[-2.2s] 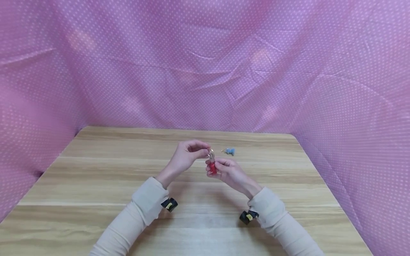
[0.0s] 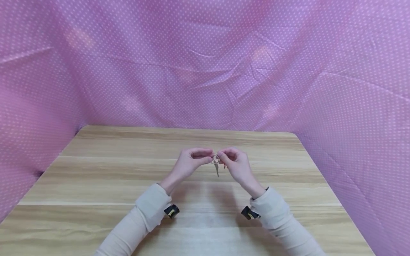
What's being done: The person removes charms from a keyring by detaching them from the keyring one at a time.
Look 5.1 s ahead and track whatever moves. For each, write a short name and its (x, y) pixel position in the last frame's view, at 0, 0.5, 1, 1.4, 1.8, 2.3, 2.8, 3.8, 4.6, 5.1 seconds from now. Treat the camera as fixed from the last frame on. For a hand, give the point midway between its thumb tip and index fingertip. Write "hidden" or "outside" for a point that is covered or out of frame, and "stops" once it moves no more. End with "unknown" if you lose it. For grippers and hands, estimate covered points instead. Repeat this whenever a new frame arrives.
red charm: (225, 165) (227, 162) (230, 158) (229, 159) (233, 157) (233, 156) (231, 156) (231, 158) stops

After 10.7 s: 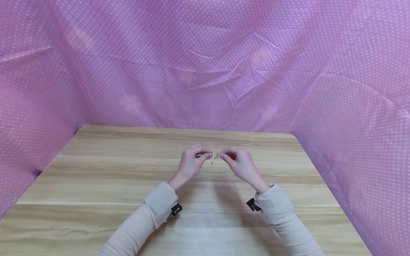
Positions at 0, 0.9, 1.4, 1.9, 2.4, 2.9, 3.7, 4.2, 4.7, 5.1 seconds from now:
gold keyring with key: (214, 156) (211, 158) (211, 159) (212, 157) (212, 156) (212, 155) (207, 160) (206, 157) (207, 154) (195, 148)
red charm: (232, 156) (229, 161) (232, 158) (231, 157) (233, 157) (232, 157) (226, 161) (222, 156) (224, 156) (232, 156)
left hand: (210, 153) (209, 152) (209, 154) (209, 153) (207, 152) (207, 151) (204, 155) (202, 154) (201, 149) (191, 143)
right hand: (217, 155) (215, 159) (217, 157) (217, 155) (217, 155) (217, 156) (214, 161) (217, 156) (219, 155) (227, 157)

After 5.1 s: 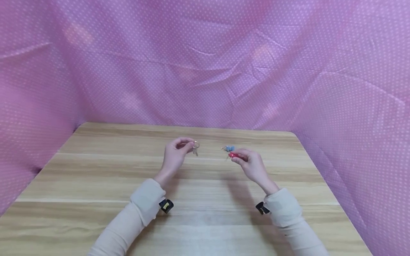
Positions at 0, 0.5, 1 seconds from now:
gold keyring with key: (195, 146) (199, 159) (196, 161)
red charm: (233, 155) (233, 158) (229, 162)
left hand: (191, 142) (197, 153) (194, 155)

